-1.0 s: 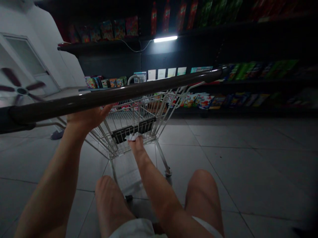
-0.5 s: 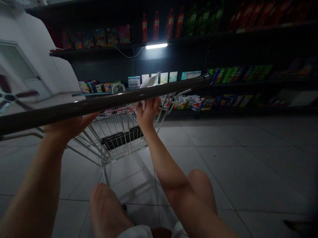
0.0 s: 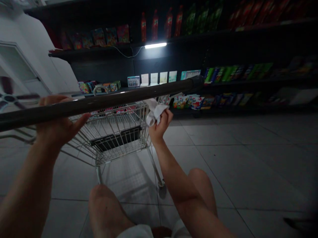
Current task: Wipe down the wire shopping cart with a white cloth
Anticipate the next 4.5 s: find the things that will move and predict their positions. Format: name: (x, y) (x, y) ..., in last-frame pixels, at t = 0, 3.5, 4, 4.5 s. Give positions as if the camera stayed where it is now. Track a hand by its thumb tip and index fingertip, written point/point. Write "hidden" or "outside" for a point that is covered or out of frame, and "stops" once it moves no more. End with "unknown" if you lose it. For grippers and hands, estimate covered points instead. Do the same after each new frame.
wire shopping cart: (114, 128) hidden (106, 130) (112, 129)
white cloth: (156, 111) hidden (147, 91) (120, 106)

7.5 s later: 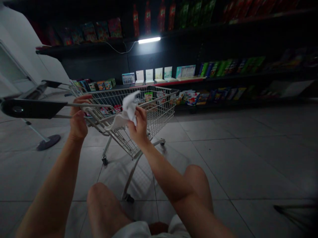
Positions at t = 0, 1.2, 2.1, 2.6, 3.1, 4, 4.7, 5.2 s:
white cloth: (127, 110) (132, 107) (135, 147) (137, 145) (106, 109) (122, 141) (135, 145) (103, 119)
left hand: (82, 110)/(94, 107) (68, 122)/(61, 121) (116, 111)/(112, 112) (113, 113)/(107, 114) (103, 121)/(101, 122) (102, 122)/(95, 125) stops
right hand: (130, 121)/(127, 112) (135, 110)/(129, 108) (136, 147)/(132, 145) (131, 139)/(133, 138) (108, 119)/(106, 111) (124, 139)/(122, 139) (135, 146)/(133, 146) (105, 123)/(104, 115)

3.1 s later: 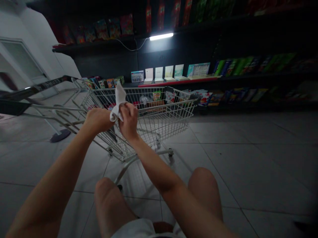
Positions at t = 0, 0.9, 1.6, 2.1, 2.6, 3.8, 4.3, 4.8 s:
white cloth: (118, 106) (132, 139) (144, 143) (115, 116) (169, 110) (136, 138) (152, 160) (159, 129)
left hand: (115, 117)/(112, 118) (115, 118)/(107, 121) (115, 118)/(108, 120) (113, 118)/(107, 120) (110, 123)/(100, 125) (131, 116)/(122, 121) (132, 115)/(124, 119) (133, 116)/(125, 120)
right hand: (120, 116)/(118, 108) (133, 137)/(131, 137) (144, 144)/(142, 144) (117, 120)/(116, 112) (166, 108)/(166, 104) (136, 143)/(134, 145) (147, 151)/(146, 150) (157, 129)/(158, 124)

